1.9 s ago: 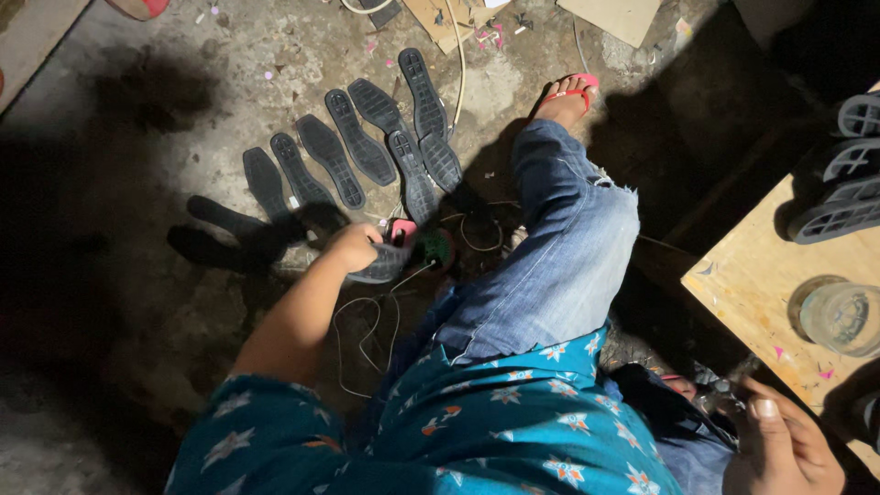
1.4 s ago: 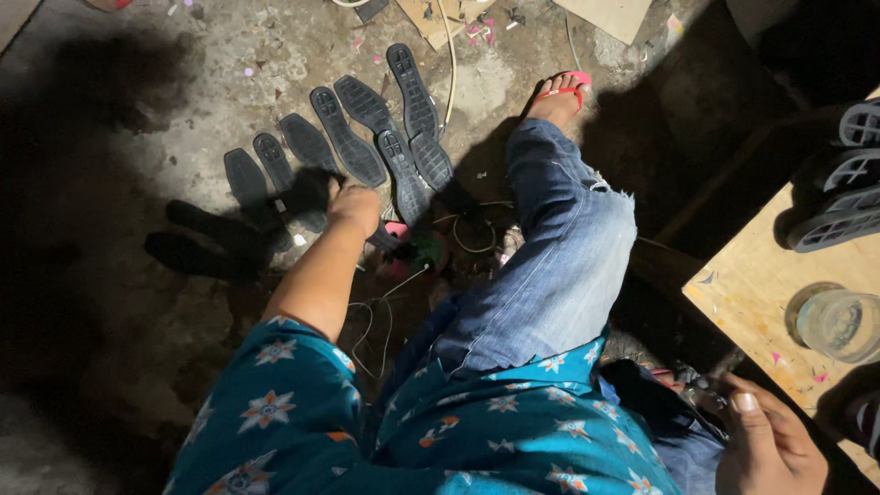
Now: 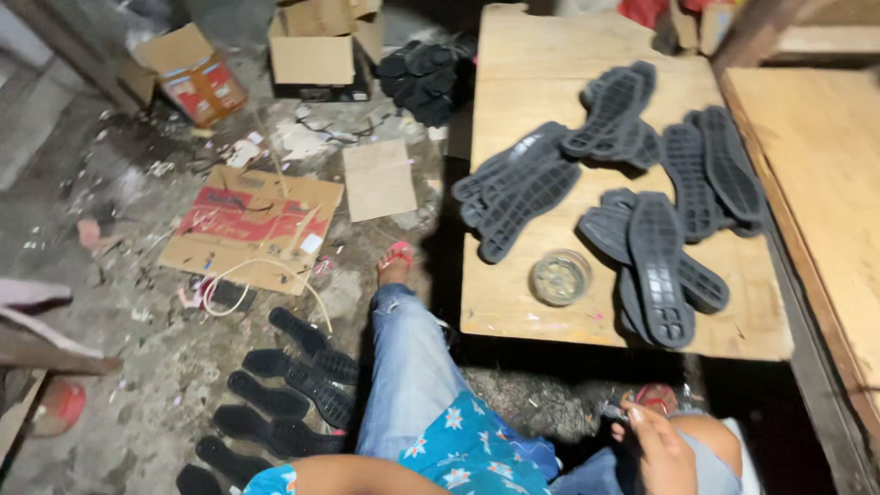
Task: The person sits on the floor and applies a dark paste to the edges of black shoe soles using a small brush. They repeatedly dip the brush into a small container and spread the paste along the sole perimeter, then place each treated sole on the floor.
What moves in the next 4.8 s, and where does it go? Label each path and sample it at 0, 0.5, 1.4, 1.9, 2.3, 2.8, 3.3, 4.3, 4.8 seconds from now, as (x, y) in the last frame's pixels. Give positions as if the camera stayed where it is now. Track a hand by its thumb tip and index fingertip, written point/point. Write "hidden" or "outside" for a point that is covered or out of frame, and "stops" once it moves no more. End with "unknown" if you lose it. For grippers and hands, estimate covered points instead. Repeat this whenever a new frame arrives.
small dauber brush: (615, 411) (584, 420) (568, 396) (580, 405) (574, 289) (566, 280) (548, 337) (553, 355) (557, 355)
black shoe sole: (732, 162) (732, 162) (742, 151) (438, 370) (425, 422) (415, 414) (462, 390) (466, 392) (459, 398)
right hand: (634, 401)/(619, 393) (604, 407)/(589, 398) (587, 383)/(570, 374) (599, 395)/(585, 388) (582, 284)/(585, 280) (571, 276)/(576, 272) (588, 339)/(571, 326) (586, 361)/(577, 349) (580, 375)/(571, 362)

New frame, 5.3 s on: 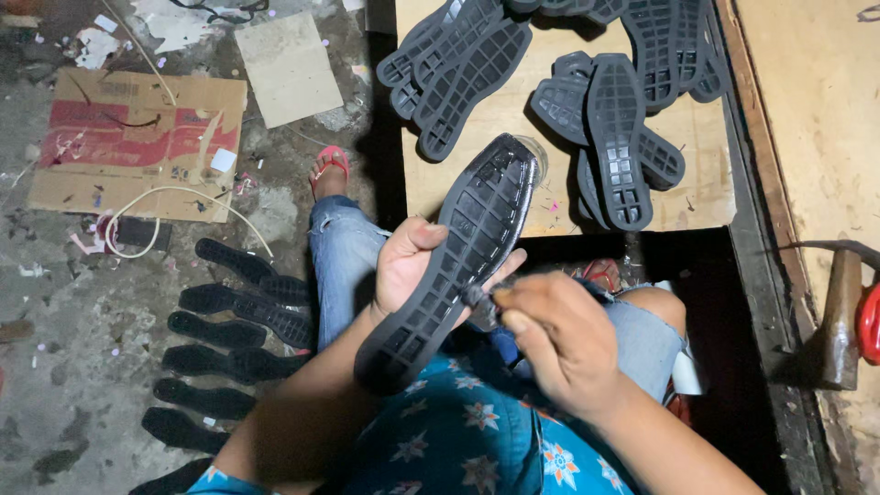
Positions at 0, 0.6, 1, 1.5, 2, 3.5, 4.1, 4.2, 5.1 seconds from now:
small dauber brush: (484, 304) (492, 243) (463, 271) (540, 264) (526, 270) (465, 322) (462, 325) (470, 303) (484, 284)
black shoe sole: (451, 261) (460, 299) (461, 290) (465, 284) (473, 244) (482, 219) (499, 222) (498, 223) (481, 281)
left hand: (436, 230)/(499, 226) (422, 234)/(501, 230) (410, 247)/(485, 244) (389, 269)/(471, 238) (395, 229)/(479, 193) (439, 179)/(490, 155) (423, 196)/(497, 165) (419, 202)/(501, 173) (391, 238)/(505, 231)
right hand: (522, 305)/(518, 291) (516, 254)/(510, 240) (506, 269)/(501, 253) (588, 259)/(567, 255) (551, 284)/(533, 268) (500, 349)/(487, 327) (488, 330)/(482, 309) (498, 310)/(492, 293) (523, 319)/(499, 279)

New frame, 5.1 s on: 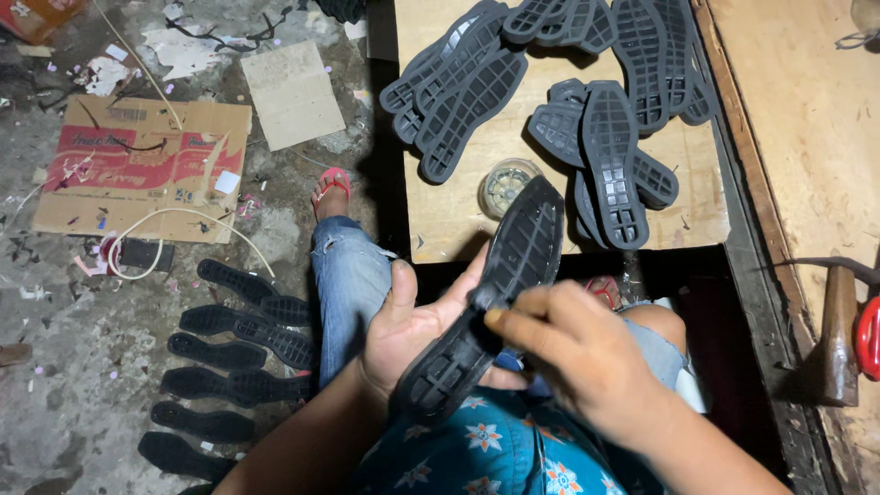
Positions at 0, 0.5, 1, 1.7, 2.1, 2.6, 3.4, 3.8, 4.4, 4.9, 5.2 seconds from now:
small dauber brush: (487, 302) (514, 262) (450, 333) (481, 291) (468, 326) (541, 279) (512, 235) (474, 281) (534, 250) (510, 290) (537, 243)
black shoe sole: (484, 300) (481, 307) (473, 233) (465, 234) (481, 255) (445, 283) (444, 335) (441, 338) (430, 330) (430, 332) (443, 343)
left hand: (395, 258)/(506, 250) (399, 261)/(506, 251) (397, 198)/(463, 166) (376, 204)/(458, 170) (393, 227)/(479, 197) (323, 263)/(460, 222) (362, 298)/(476, 276) (389, 307)/(479, 282) (367, 309)/(457, 274) (355, 309)/(459, 285) (372, 315)/(468, 287)
right hand: (526, 337)/(502, 298) (536, 305)/(518, 272) (482, 383)/(460, 344) (502, 343)/(482, 314) (491, 343)/(465, 323) (583, 318)/(578, 294) (517, 297)/(512, 276) (490, 327)/(478, 288) (552, 273)/(548, 252) (543, 307)/(532, 288) (563, 271)/(556, 250)

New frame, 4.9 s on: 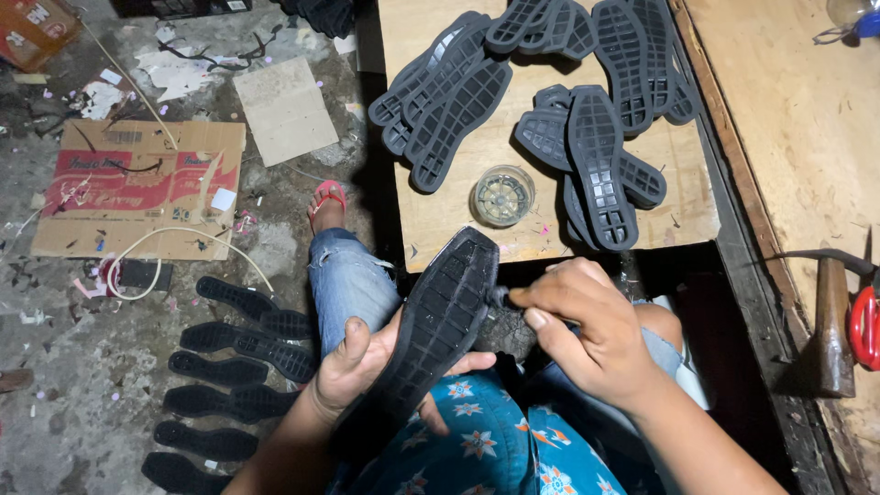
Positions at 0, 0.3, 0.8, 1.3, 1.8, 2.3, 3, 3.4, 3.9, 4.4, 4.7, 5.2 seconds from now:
small dauber brush: (503, 296) (527, 248) (502, 285) (472, 331) (455, 316) (534, 299) (557, 303) (541, 302) (546, 303) (577, 307) (563, 312) (527, 318)
black shoe sole: (426, 341) (439, 352) (429, 318) (439, 280) (458, 311) (317, 316) (246, 447) (294, 461) (274, 425) hidden hidden hidden
left hand: (350, 321)/(454, 293) (367, 326)/(462, 294) (348, 284)/(454, 262) (361, 230)/(446, 211) (389, 252)/(485, 240) (302, 314)/(327, 283) (238, 424)/(229, 419) (289, 448)/(299, 426) (258, 424)/(235, 407) (294, 327)/(273, 314) (420, 240)/(415, 211) (563, 215)/(581, 192)
right hand: (537, 311)/(525, 293) (555, 275)/(547, 254) (520, 327)/(514, 301) (495, 356)/(484, 332) (485, 337)/(474, 314) (555, 301)/(546, 286) (558, 287)/(551, 288) (542, 286)/(537, 286) (549, 291)/(545, 289) (585, 285)/(566, 290) (580, 292)/(561, 297) (541, 303)/(523, 304)

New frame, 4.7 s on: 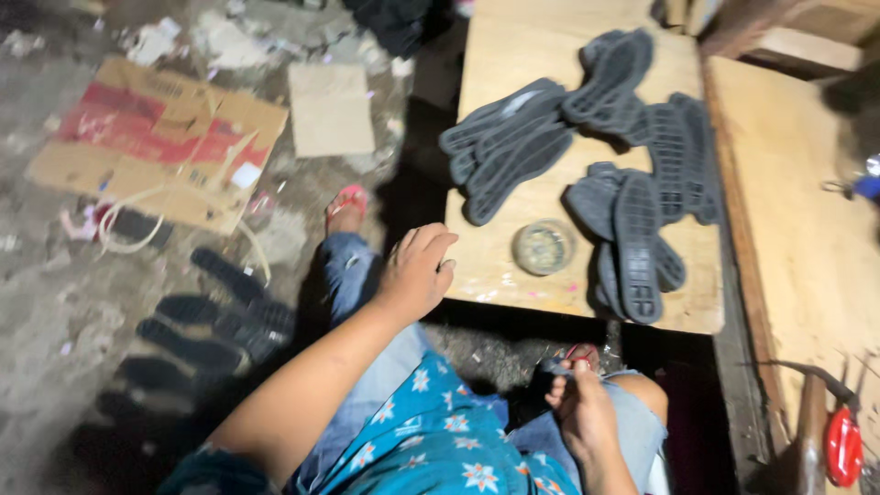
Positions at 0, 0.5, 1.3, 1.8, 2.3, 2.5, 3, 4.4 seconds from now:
small dauber brush: (561, 367) (523, 365) (509, 353) (548, 333) (552, 254) (544, 254) (543, 255) (539, 299)
black shoe sole: (667, 162) (667, 162) (684, 135) (384, 336) (385, 391) (385, 387) (408, 381) (448, 361)
left hand: (449, 267)/(451, 238) (589, 277)/(611, 260) (661, 153)/(650, 144) (361, 225)/(391, 214) (364, 360)/(415, 334) (363, 378)/(412, 340) (392, 380)/(431, 325) (424, 365)/(471, 294)
right hand: (582, 352)/(562, 352) (541, 353)/(522, 351) (517, 350)/(506, 342) (569, 341)/(557, 329) (557, 264)/(557, 250) (547, 263)/(547, 250) (545, 263)/(546, 249) (562, 323)/(561, 298)

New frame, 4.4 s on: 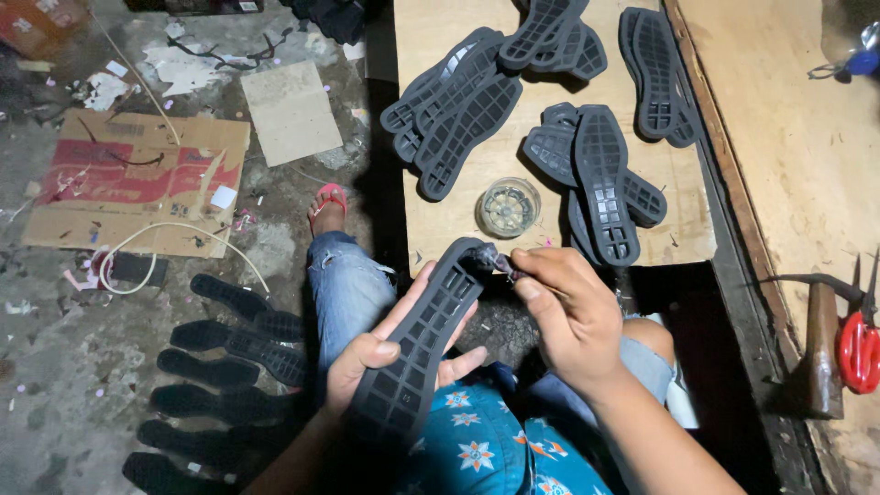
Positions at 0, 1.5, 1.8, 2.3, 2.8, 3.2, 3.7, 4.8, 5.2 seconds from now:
small dauber brush: (500, 263) (479, 300) (445, 354) (457, 338) (527, 211) (524, 207) (536, 218) (477, 325) (470, 340)
black shoe sole: (415, 344) (418, 342) (418, 334) (420, 329) (391, 335) (383, 338) (391, 318) (448, 266) (459, 261)
left hand: (387, 352)/(438, 271) (380, 353)/(446, 281) (384, 322)/(444, 275) (374, 330)/(445, 262) (347, 324)/(415, 279) (343, 337)/(411, 285) (350, 318)/(415, 255) (411, 253)/(469, 204) (427, 241)/(480, 192)
right hand: (528, 283)/(523, 258) (496, 320)/(495, 298) (473, 366)/(466, 346) (491, 343)/(484, 323) (531, 210)/(533, 203) (523, 208)/(527, 200) (541, 229)/(541, 215) (497, 348)/(490, 330) (486, 374)/(481, 353)

